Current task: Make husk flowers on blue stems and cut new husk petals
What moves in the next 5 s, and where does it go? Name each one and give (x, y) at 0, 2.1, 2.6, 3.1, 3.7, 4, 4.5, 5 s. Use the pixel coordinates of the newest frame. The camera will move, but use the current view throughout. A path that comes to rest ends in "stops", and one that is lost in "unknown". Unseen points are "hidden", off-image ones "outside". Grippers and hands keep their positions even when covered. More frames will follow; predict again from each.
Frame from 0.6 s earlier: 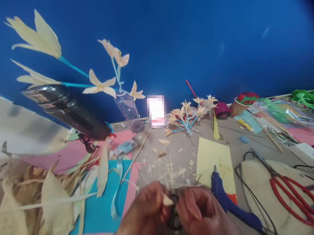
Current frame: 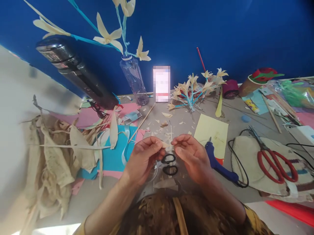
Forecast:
small husk petal: (167, 146) hidden (169, 157) (166, 115) stops
small black-handled scissors: (168, 163) (168, 163) (168, 163) (168, 163) (168, 163) (168, 163) (168, 163) (160, 168)

